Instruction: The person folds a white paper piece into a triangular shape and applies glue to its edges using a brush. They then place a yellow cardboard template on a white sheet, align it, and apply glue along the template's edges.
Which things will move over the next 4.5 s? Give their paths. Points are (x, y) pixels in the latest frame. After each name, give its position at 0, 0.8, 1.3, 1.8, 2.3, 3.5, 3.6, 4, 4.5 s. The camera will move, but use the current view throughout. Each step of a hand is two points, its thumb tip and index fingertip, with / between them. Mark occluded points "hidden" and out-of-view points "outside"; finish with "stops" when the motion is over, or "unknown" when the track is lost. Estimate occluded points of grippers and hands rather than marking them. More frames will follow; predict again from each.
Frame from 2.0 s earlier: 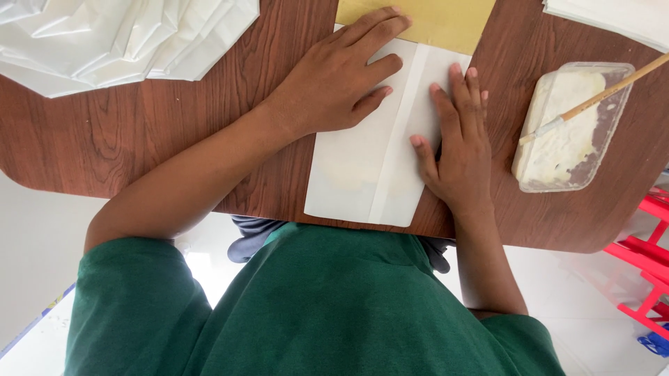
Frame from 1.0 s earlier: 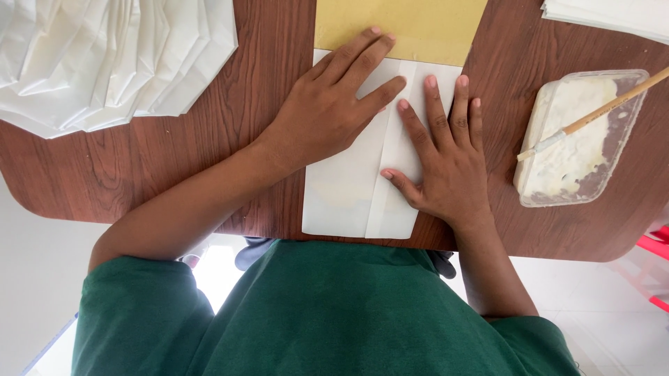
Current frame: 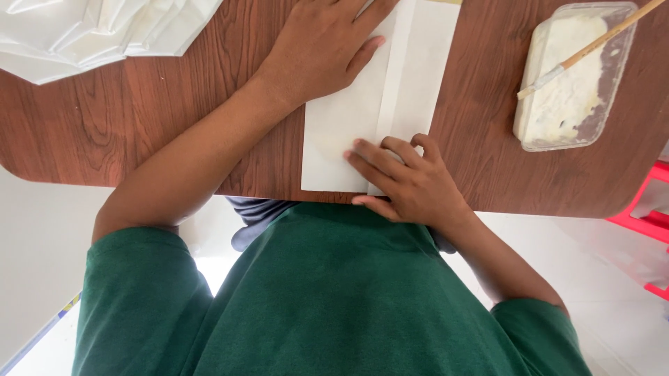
wooden glue brush: (594, 46) (594, 46) (594, 46) (616, 40) outside outside outside outside outside
folded white paper sheet: (374, 98) (396, 97) stops
left hand: (384, 32)/outside (388, 45)/(391, 11) (394, 41)/(395, 5) (412, 24)/(398, 5) (399, 18)/(397, 5) (399, 4)/(388, 5) stops
right hand: (352, 199)/(349, 152) (536, 143)/(519, 150) (655, 43)/(631, 103) outside outside outside outside outside outside

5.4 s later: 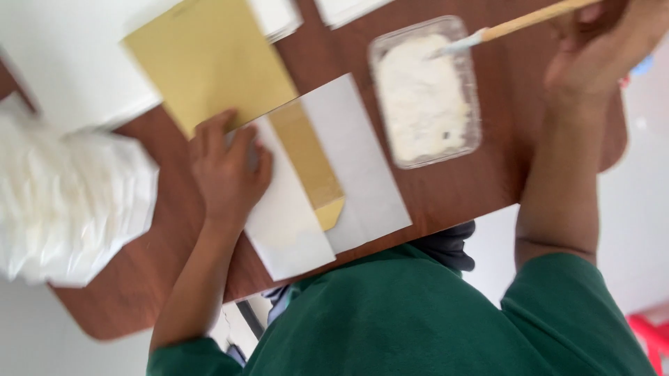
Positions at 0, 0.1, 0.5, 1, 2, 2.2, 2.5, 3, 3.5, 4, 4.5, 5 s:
wooden glue brush: (559, 9) (529, 6) (369, 44) (358, 117) (350, 199) (361, 193) (381, 174) (377, 139) (359, 177) (346, 196) (361, 188) (370, 134)
left hand: (253, 141)/(253, 132) (252, 144)/(249, 133) (296, 193)/(250, 127) (300, 213)/(245, 121) stops
right hand: outside/(605, 10) outside/(579, 17) (383, 26)/(391, 29) (345, 122)/(339, 115) (322, 209)/(323, 184) (329, 203)/(329, 182) (344, 185)/(345, 172) (350, 149)/(349, 145) (325, 181)/(331, 161) (319, 201)/(320, 177) (327, 195)/(330, 177) (359, 135)/(348, 140)

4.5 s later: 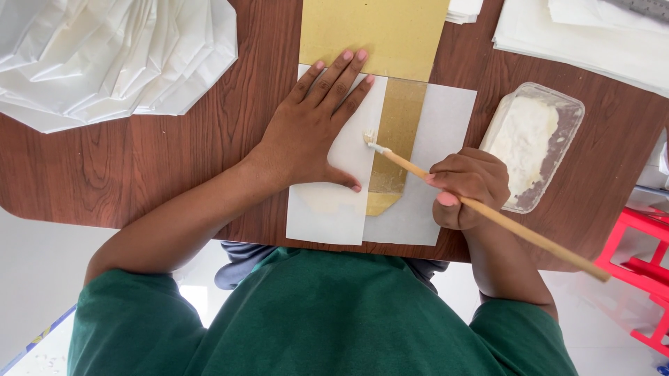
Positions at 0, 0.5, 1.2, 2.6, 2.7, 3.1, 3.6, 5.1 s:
wooden glue brush: (479, 207) (515, 166) (478, 172) (502, 176) (513, 172) (516, 154) (476, 191) (476, 209)
right hand: (445, 196)/(437, 179) (510, 163)/(478, 157) (455, 156)/(445, 141) (470, 163)/(451, 155) (479, 161)/(457, 156) (486, 142)/(466, 140) (458, 175)/(449, 155) (448, 200)/(447, 192)

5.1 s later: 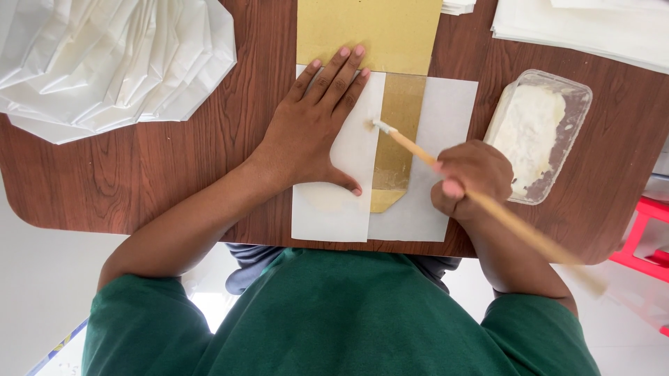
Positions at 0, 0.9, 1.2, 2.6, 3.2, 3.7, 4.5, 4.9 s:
wooden glue brush: (481, 201) (504, 133) (454, 226) (511, 167) (504, 176) (500, 180) (495, 178) (496, 121)
right hand: (451, 191)/(452, 185) (473, 129)/(447, 137) (429, 212)/(427, 196) (443, 150)/(448, 144) (440, 160)/(437, 148) (430, 171)/(431, 167) (419, 172)/(423, 168) (434, 134)/(429, 140)

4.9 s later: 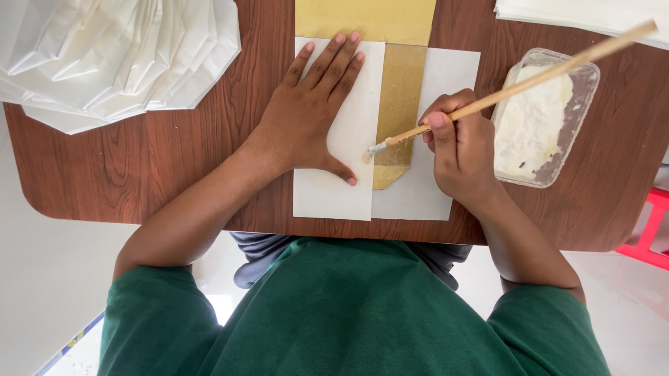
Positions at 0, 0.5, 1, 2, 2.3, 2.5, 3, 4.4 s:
wooden glue brush: (500, 96) (451, 218) (491, 123) (448, 161) (494, 112) (460, 238) (487, 144) (434, 229)
right hand: (437, 112)/(432, 120) (398, 190)/(411, 181) (426, 138)/(425, 144) (395, 187)/(395, 193) (430, 131)/(426, 141) (417, 206)/(411, 194) (418, 156)/(416, 159) (397, 221)/(401, 213)

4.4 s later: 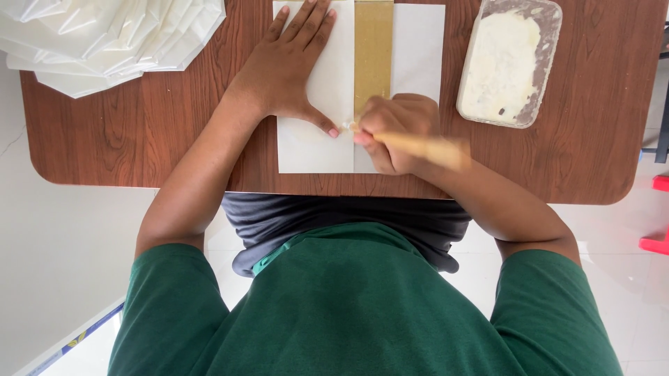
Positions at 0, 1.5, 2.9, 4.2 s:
wooden glue brush: (402, 141) (402, 67) (366, 82) (542, 45)
left hand: (336, 140)/(333, 12) (339, 140)/(333, 11) (340, 138)/(336, 7) (347, 85)/(340, 4)
right hand: (363, 131)/(371, 134) (380, 81)/(376, 91) (353, 125)/(353, 135) (536, 22)/(573, 52)

